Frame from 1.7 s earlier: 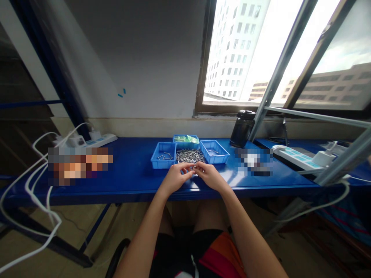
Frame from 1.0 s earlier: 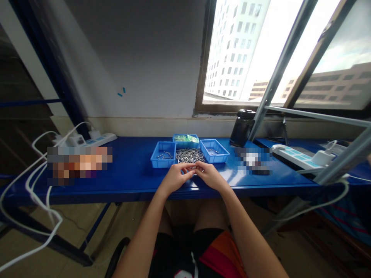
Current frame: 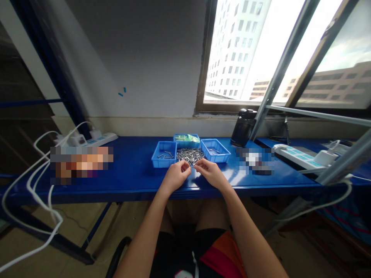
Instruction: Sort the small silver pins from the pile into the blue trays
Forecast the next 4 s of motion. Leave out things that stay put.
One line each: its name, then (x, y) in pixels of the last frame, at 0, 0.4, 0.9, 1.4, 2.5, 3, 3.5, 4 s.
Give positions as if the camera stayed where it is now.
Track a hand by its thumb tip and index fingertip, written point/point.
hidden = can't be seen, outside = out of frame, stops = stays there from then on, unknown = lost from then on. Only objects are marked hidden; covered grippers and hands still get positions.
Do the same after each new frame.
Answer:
small silver pin: hidden hidden (190, 166) (179, 157) hidden hidden hidden hidden
left hand: (191, 169)/(191, 170) (195, 171)/(196, 167) (191, 170)/(190, 171) (181, 158)/(180, 161) (188, 170)/(188, 167) (188, 170)/(188, 166) (187, 169)/(185, 170) (184, 169)/(187, 169)

